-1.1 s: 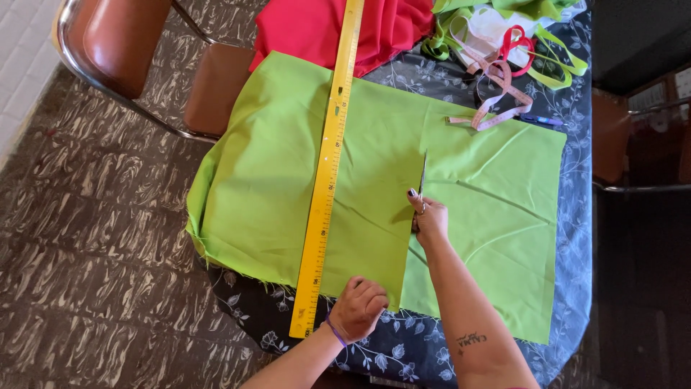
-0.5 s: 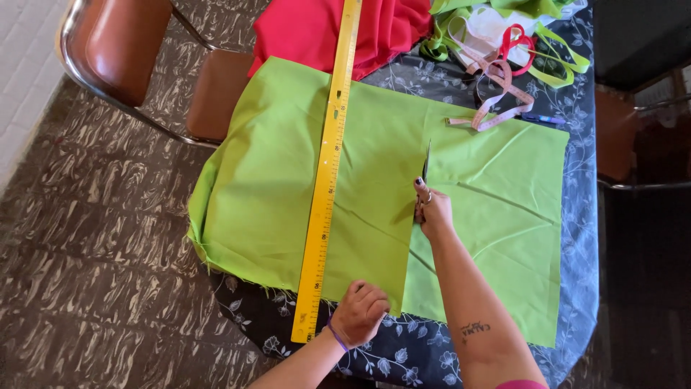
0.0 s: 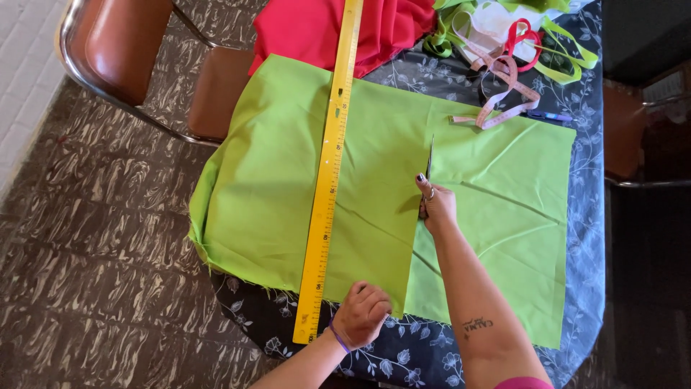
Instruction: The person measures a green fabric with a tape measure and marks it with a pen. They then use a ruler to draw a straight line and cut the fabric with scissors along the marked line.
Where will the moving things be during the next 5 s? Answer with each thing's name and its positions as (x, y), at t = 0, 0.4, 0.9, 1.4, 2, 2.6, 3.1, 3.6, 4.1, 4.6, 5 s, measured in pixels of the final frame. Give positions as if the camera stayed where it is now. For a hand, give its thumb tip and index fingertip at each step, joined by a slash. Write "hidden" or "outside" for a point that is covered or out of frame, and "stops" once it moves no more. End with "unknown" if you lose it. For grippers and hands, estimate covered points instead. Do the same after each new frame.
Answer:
metal scissors: (428, 178) (426, 181) (430, 163) (428, 165) (431, 151) (431, 153) (431, 141) (432, 136) (431, 136) (434, 126) (433, 127)
right hand: (416, 175)/(430, 198) (411, 179)/(420, 195) (421, 159)/(432, 182) (415, 162)/(427, 181) (422, 146)/(427, 167) (417, 151)/(424, 165) (423, 134)/(426, 155) (422, 127)/(435, 151) (418, 132)/(425, 147) (423, 117)/(429, 141) (420, 124)/(426, 138)

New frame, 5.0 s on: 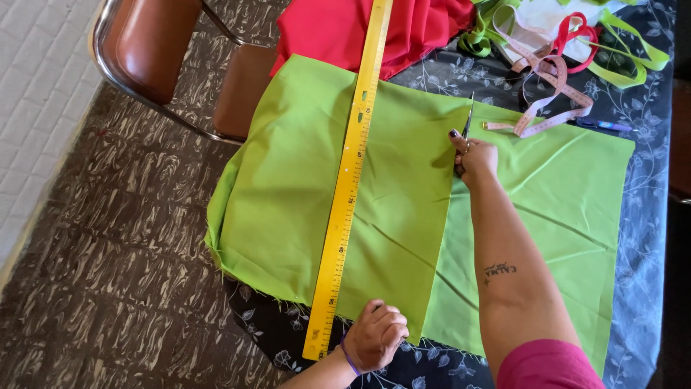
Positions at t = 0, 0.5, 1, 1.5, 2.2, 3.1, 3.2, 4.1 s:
metal scissors: (465, 134) (504, 266) outside outside outside (667, 188) (682, 192) outside
rectangular lime green fabric piece: (545, 238) (545, 238) (545, 238) (530, 249) (508, 233) (627, 254) (605, 265) (641, 306)
left hand: (404, 330)/(404, 334) (403, 331)/(404, 336) (479, 378)/(478, 362) (568, 384)/(567, 384) (616, 267)/(605, 264) outside outside outside
right hand: (450, 131)/(457, 146) (479, 277)/(487, 287) outside outside outside (661, 225)/(665, 211) (680, 230)/(684, 211) outside

